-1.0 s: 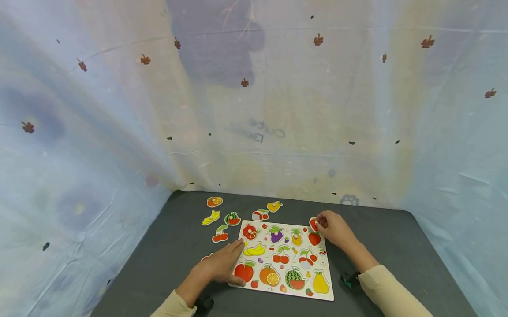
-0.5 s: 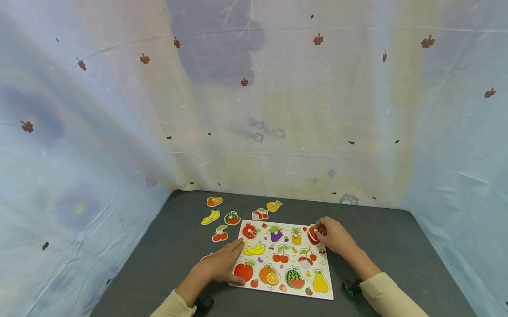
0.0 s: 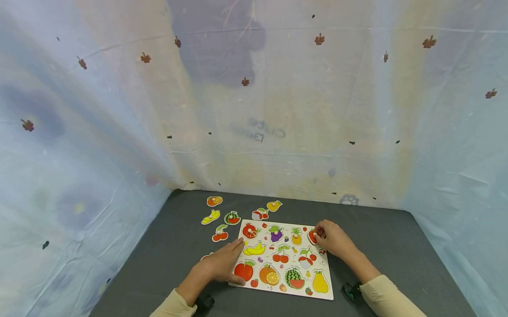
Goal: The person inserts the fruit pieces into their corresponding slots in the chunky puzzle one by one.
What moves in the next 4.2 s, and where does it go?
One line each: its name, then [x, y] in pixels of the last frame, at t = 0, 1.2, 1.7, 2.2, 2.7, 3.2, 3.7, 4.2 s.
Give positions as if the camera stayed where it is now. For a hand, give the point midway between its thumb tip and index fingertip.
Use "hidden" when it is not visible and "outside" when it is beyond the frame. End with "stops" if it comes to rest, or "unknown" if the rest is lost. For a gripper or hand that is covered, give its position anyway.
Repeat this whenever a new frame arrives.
right hand: [312, 237] [312, 238] [312, 239] [312, 239] [314, 242] [313, 249] [314, 259] [316, 268]

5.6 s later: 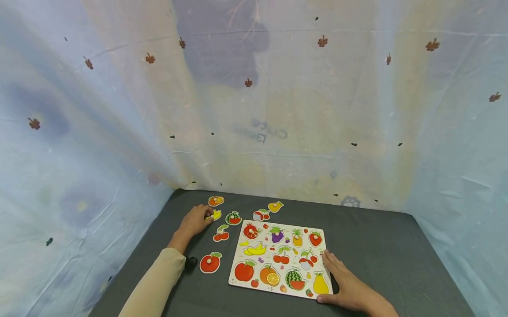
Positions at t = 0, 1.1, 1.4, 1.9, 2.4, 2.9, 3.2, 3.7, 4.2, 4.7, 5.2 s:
banana puzzle piece: [214, 216] [216, 216] [217, 217] [222, 221] [229, 227] [238, 231] [244, 233] [250, 240] [253, 245] [257, 248] [258, 250]
left hand: [209, 218] [210, 220] [211, 221] [215, 225] [223, 230] [231, 234] [237, 237] [243, 242] [247, 246] [251, 252] [252, 252]

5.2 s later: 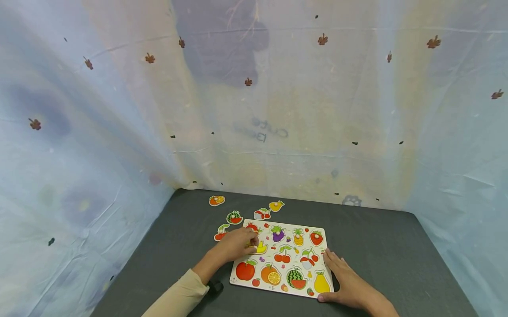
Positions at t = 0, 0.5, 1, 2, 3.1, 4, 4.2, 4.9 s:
left hand: [253, 252] [253, 252] [253, 252] [242, 242] [224, 233] [218, 234] stops

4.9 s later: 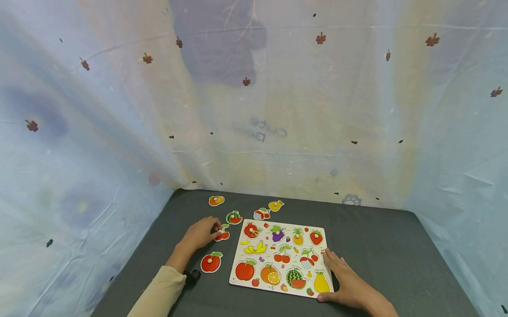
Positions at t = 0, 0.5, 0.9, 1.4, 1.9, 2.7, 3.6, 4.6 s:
cherry puzzle piece: [222, 232] [224, 231] [232, 230] [244, 233] [255, 238] [270, 246] [279, 252] [282, 254]
left hand: [217, 234] [219, 232] [228, 231] [239, 235] [251, 239] [266, 247] [275, 252] [278, 254]

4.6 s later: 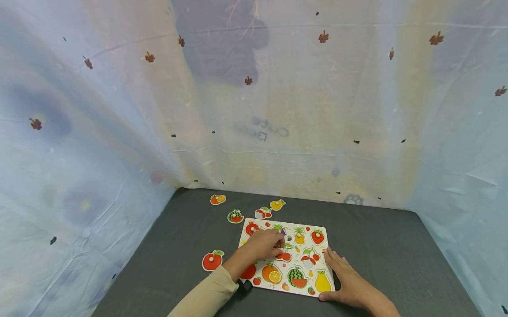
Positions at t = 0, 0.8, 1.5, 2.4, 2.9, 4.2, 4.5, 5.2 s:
left hand: [279, 253] [280, 254] [279, 251] [269, 230] [266, 219] [263, 213] stops

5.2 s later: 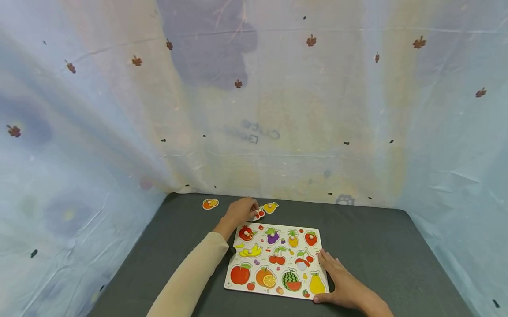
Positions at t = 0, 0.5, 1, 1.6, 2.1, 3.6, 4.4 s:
red and white lychee puzzle piece: [258, 214] [263, 218] [271, 223] [281, 233] [289, 242] [303, 260] [305, 260]
left hand: [255, 213] [261, 217] [268, 223] [279, 232] [286, 240] [299, 258] [301, 259]

